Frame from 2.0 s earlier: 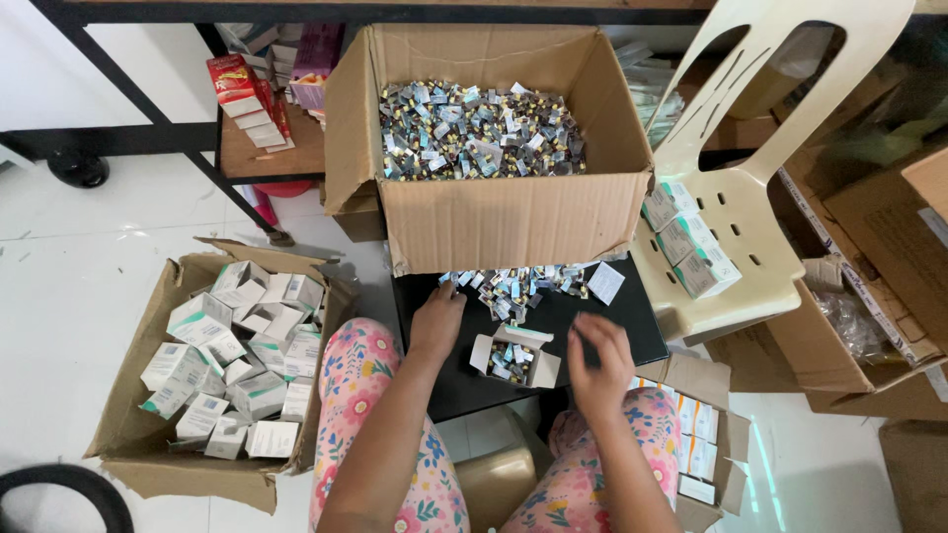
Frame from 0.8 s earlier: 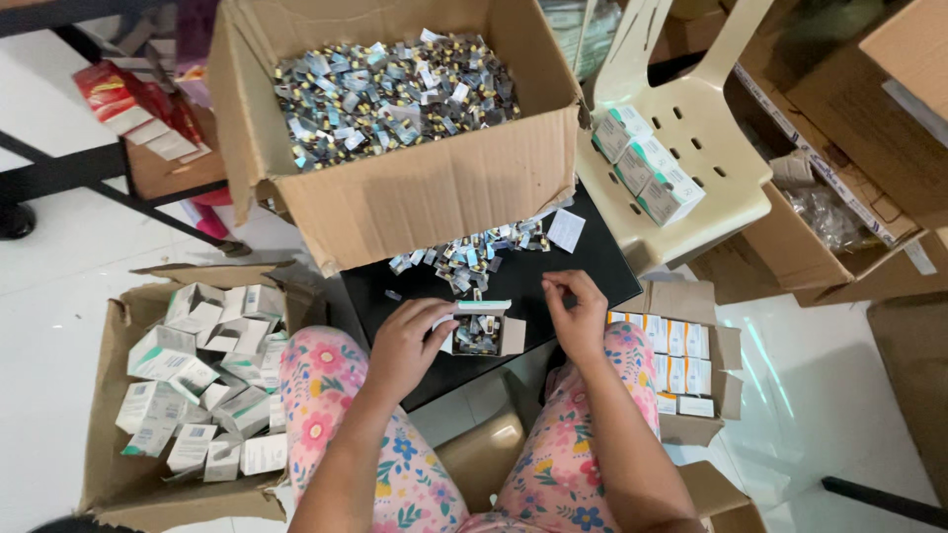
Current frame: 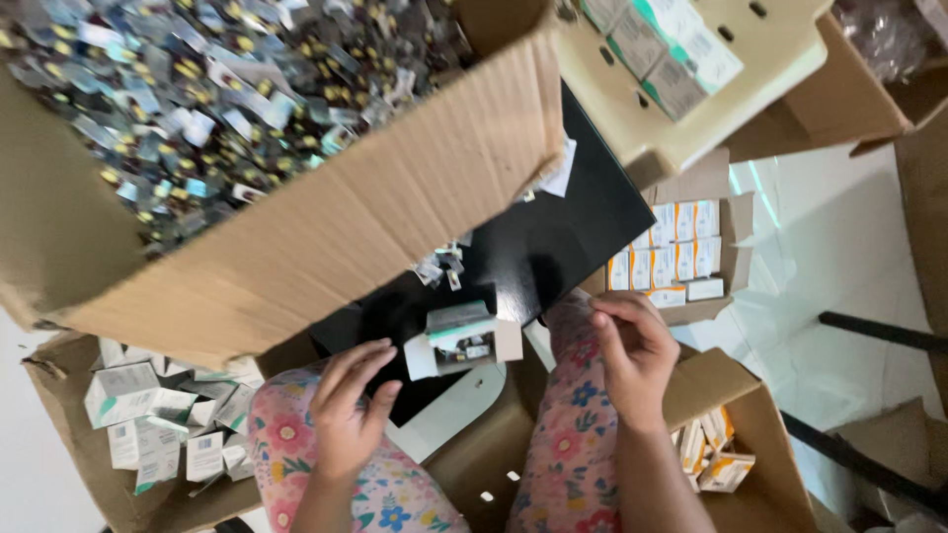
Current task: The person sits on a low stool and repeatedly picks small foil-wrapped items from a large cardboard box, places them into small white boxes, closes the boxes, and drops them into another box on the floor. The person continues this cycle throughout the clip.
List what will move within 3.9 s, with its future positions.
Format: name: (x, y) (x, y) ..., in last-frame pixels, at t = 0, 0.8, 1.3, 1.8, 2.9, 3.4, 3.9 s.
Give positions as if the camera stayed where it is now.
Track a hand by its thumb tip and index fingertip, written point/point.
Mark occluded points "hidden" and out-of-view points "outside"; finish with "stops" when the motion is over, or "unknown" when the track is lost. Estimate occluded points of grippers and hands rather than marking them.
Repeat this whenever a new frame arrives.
small open white and green box: (464, 343) (464, 343) (464, 343) (464, 343) (464, 343) (491, 280) (478, 283)
small foil-wrapped pill: hidden (497, 181) (497, 181) hidden (502, 310) hidden hidden
small foil-wrapped pill: hidden hidden (591, 299) (587, 267) (574, 265) hidden hidden
left hand: (399, 376)/(387, 350) (406, 316)/(400, 304) (524, 265)/(523, 256) (487, 315)/(483, 320) (492, 307)/(494, 306) (495, 311)/(505, 296) (472, 285)/(481, 268)
right hand: (596, 314)/(598, 306) (551, 347)/(548, 342) (591, 297)/(589, 291) (587, 276)/(585, 267) (562, 272)/(560, 258) (553, 286)/(553, 279) (561, 193)/(562, 184)

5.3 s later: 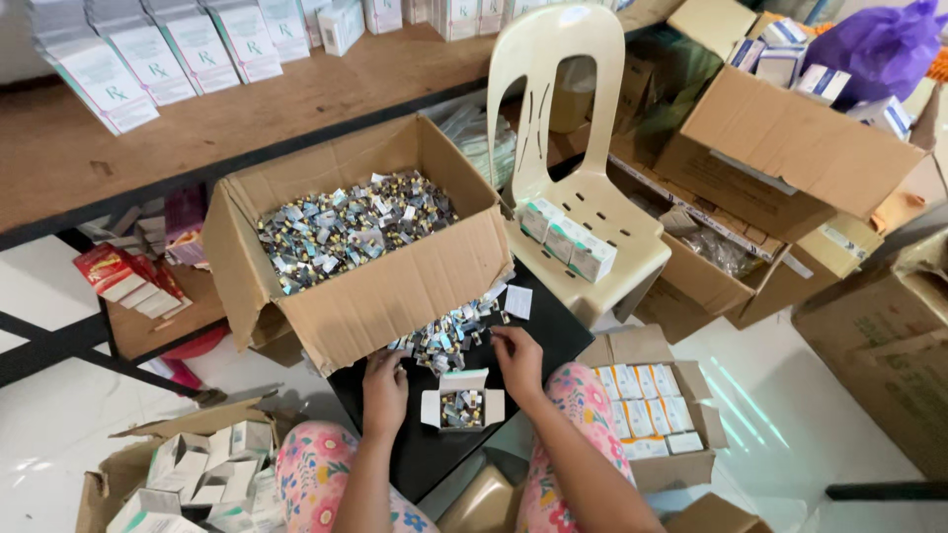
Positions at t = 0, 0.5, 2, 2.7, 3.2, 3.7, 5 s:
small dark foil-wrapped pill: (398, 372) (401, 393) hidden hidden hidden hidden hidden
left hand: (401, 372)/(405, 354) (405, 396)/(395, 383) (432, 403)/(432, 398) (414, 384)/(417, 382) (438, 413)/(438, 402) (445, 425)/(449, 407) (426, 385)/(430, 371)
right hand: (495, 339)/(496, 330) (493, 350)/(491, 340) (486, 356)/(484, 351) (486, 358)/(482, 339) (484, 364)/(476, 355) (491, 406)/(484, 397) (490, 357)/(484, 351)

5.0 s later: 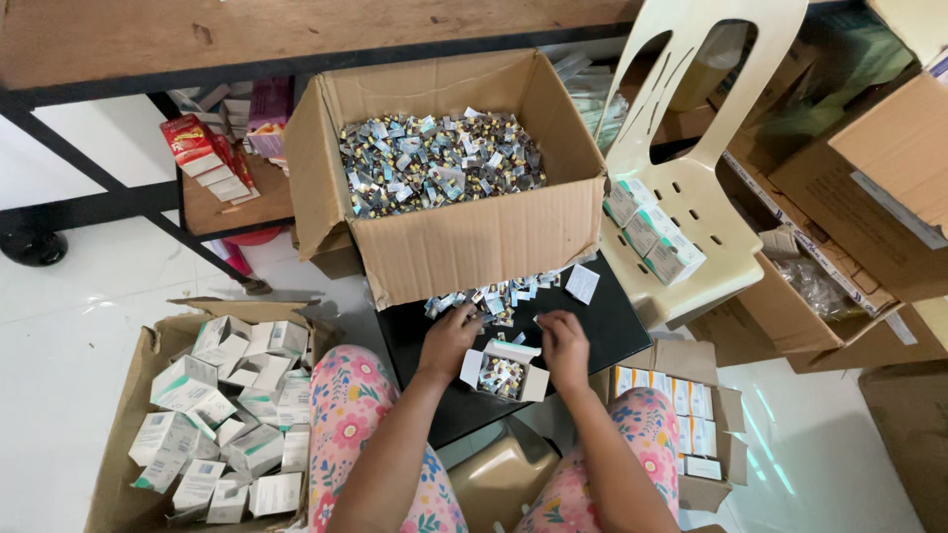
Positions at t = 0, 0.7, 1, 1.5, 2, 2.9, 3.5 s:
small foil-wrapped pill: hidden (540, 319) (539, 327) (524, 364) hidden hidden hidden
left hand: (475, 332)/(482, 320) (499, 364)/(493, 356) (469, 334)/(470, 314) (453, 324)/(447, 322) (456, 332)/(455, 322) (471, 350)/(464, 333) (459, 331)/(457, 323)
right hand: (547, 324)/(544, 317) (560, 332)/(559, 321) (543, 334)/(539, 323) (528, 371)/(526, 363) (543, 350)/(536, 327) (558, 350)/(562, 335) (507, 340)/(505, 327)

